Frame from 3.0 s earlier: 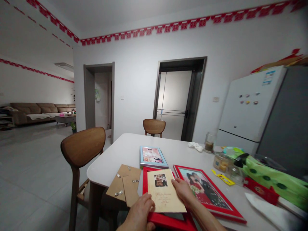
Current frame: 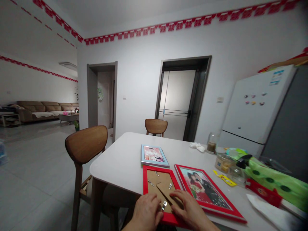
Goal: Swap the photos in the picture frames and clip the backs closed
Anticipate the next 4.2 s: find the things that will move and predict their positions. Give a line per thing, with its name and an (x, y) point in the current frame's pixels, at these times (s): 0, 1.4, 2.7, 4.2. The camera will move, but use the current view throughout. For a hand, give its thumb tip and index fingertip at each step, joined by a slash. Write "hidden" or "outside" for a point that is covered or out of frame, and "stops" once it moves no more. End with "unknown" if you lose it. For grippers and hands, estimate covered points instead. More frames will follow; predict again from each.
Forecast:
left hand: (160, 215)/(161, 204) (153, 221)/(153, 203) (153, 221)/(154, 198) (164, 227)/(166, 206)
right hand: (174, 205)/(169, 196) (170, 189)/(169, 192) (150, 182)/(149, 188) unknown

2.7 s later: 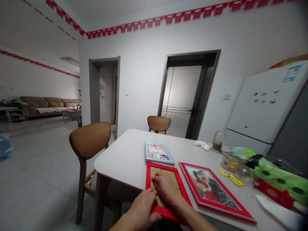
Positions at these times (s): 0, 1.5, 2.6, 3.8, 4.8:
red picture frame: (167, 190) (168, 192) (214, 183) (211, 184) (211, 184)
light blue picture frame: (158, 153) (158, 153) (158, 153) (158, 163) (161, 191)
pink photo with cream back: (158, 152) (158, 152) (158, 152) (159, 162) hidden
left hand: (161, 218)/(161, 195) (172, 224)/(173, 203) (204, 199)/(204, 186) unknown

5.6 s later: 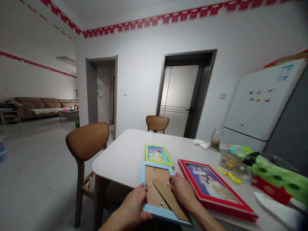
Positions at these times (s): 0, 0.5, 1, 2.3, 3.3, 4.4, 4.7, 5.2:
brown backing board with stand: (160, 189) (160, 186) (158, 189) (161, 187) (128, 177) stops
pink photo with cream back: hidden hidden hidden hidden (164, 189) (148, 172) (141, 182) (142, 185)
left hand: (150, 223)/(149, 205) (151, 222)/(149, 205) (150, 222)/(148, 205) (154, 222)/(152, 205) (121, 178)/(121, 172) (144, 176)/(145, 163) (126, 181)/(125, 172) (133, 208)/(140, 187)
right hand: (172, 182)/(170, 182) (149, 183)/(148, 184) (156, 173)/(155, 173) (165, 196)/(161, 186) (179, 191)/(178, 182) (177, 180)/(180, 171) (180, 189)/(179, 180) (179, 189)/(179, 186)

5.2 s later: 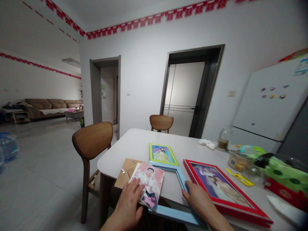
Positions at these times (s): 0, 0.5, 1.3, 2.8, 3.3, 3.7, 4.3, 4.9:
brown backing board with stand: (127, 174) (127, 174) (127, 174) (127, 174) (127, 174) (127, 174) (127, 174) (133, 176)
pink photo with cream back: (147, 184) (145, 159) (171, 185) (170, 186) (170, 188) (169, 189) (169, 188) (170, 183)
left hand: (138, 206)/(144, 186) (137, 166)/(140, 163) (163, 226)/(163, 201) (158, 220)/(163, 206) (160, 218)/(162, 211) (159, 220)/(165, 205) (159, 218)/(163, 207) (124, 192)/(129, 176)
right hand: (184, 189)/(184, 187) (170, 184)/(168, 180) (181, 178)/(175, 179) (179, 178)/(178, 182) (179, 183)/(178, 180) (180, 184)/(180, 182) (181, 191)/(178, 190) (150, 186)/(149, 180)

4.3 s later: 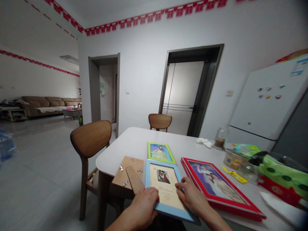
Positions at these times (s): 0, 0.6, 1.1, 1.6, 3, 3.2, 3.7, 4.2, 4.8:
brown backing board with stand: (129, 174) (131, 175) (140, 172) (167, 185) (165, 188) (165, 188) (164, 187) (163, 191) (164, 193)
left hand: (156, 216)/(160, 205) (121, 191)/(127, 175) (131, 184)/(135, 176) (158, 205)/(160, 204) (160, 216)/(160, 206) (159, 217)/(159, 207) (159, 219)/(159, 207) (157, 227)/(159, 211) (156, 227)/(156, 210)
right hand: (177, 189)/(175, 188) (148, 185)/(147, 178) (151, 185)/(146, 177) (180, 203)/(174, 194) (178, 186)/(177, 190) (171, 185)/(168, 182) (154, 182)/(151, 185) (158, 172)/(158, 175) (163, 169)/(164, 168)

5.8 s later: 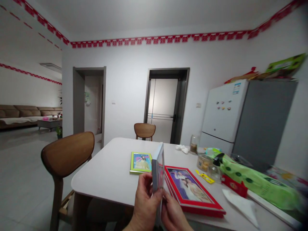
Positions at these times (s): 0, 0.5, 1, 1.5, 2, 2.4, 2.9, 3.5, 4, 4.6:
light blue picture frame: (158, 180) (190, 178) (187, 181) (189, 184) stops
lime green picture frame: (141, 162) (141, 162) (141, 162) (139, 177) (138, 180) (137, 185) (140, 192) (141, 192) (142, 192) (143, 195)
left hand: (161, 186)/(154, 174) (185, 198)/(183, 188) (164, 184)/(157, 172) (146, 201)/(141, 189) (144, 195)/(146, 186) (130, 193)/(121, 180) (128, 215)/(123, 195) (129, 219)/(131, 208) (130, 222)/(133, 205) (129, 223)/(132, 207)
right hand: (162, 186)/(155, 186) (201, 176)/(198, 177) (192, 175)/(189, 172) (157, 188)/(156, 180) (159, 186)/(158, 180) (142, 196)/(140, 185) (144, 206)/(140, 198) (138, 202)/(137, 205) (131, 188)/(130, 189) (153, 188)/(150, 187)

